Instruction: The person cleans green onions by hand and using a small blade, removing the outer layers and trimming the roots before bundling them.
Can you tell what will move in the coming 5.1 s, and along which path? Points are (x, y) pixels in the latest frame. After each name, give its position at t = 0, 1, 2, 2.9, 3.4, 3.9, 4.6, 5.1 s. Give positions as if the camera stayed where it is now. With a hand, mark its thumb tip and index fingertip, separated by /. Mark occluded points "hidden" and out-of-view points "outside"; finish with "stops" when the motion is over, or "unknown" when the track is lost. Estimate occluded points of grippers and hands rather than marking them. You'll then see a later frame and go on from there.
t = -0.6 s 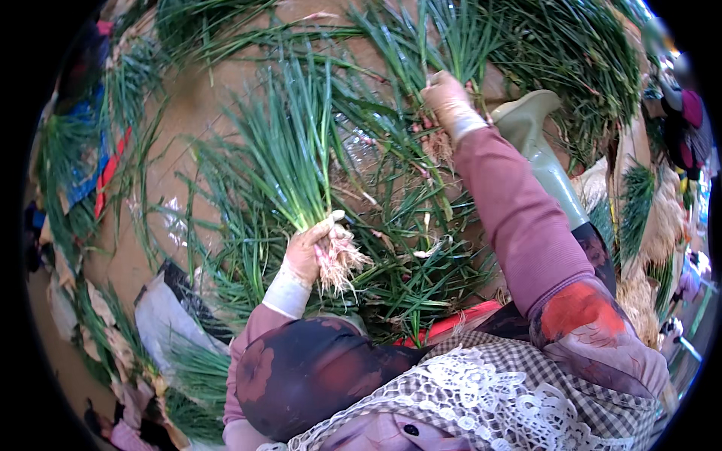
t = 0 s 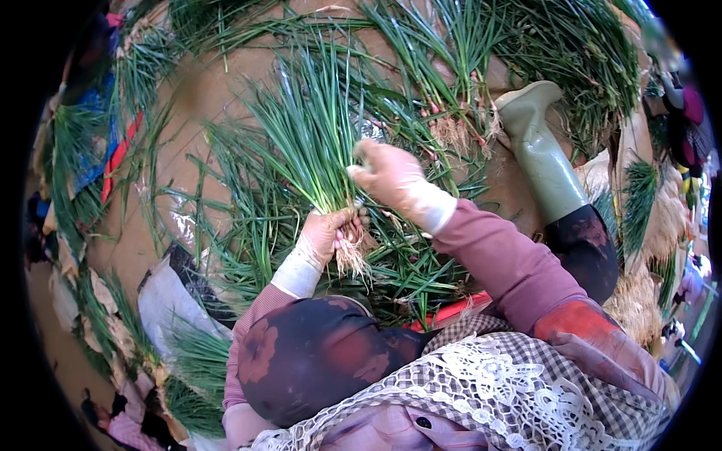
bunch of green onions: (319, 163) (271, 154) (296, 168) (257, 165) (296, 156) (303, 158) (295, 157) (280, 151)
left hand: (351, 210)/(358, 205) (306, 196)/(315, 180) (337, 206)/(348, 204) (309, 203)/(309, 194) (330, 194)/(337, 182) (345, 202)/(358, 198) (329, 207)/(339, 192) (320, 192)/(330, 180)
right hand: (354, 170)/(362, 160) (406, 190)/(407, 188) (356, 171)/(350, 186) (368, 183)/(369, 176) (464, 141)/(469, 138) (380, 171)/(377, 184) (425, 121)/(434, 121) (438, 121)/(444, 113)

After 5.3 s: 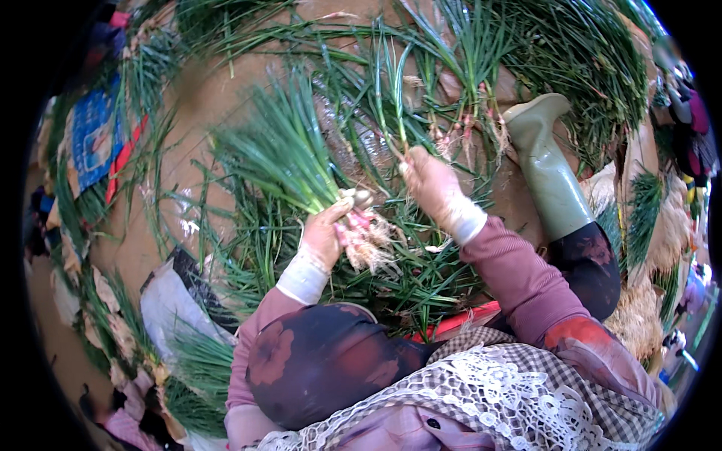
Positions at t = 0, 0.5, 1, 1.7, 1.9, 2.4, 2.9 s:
bunch of green onions: (299, 167) (316, 170) (324, 165) (318, 161) (328, 165) (316, 161) (322, 163)
green onion with long leaves: (394, 110) (357, 143) hidden hidden hidden hidden hidden
green onion with pink bulb: hidden (471, 66) (471, 66) (471, 66) (472, 70) (366, 149) hidden
left hand: (345, 204)/(354, 192) (344, 217)/(358, 220) (357, 215)/(362, 225) (342, 220)/(356, 208) (349, 230)/(361, 217) (349, 207)/(360, 200) (358, 220)/(366, 212)
right hand: (405, 167)/(409, 162) (359, 179)/(349, 187) (377, 181)/(388, 171) (456, 144)/(463, 145) (458, 121)/(463, 119) (374, 222)/(370, 218) (367, 168)/(374, 163)

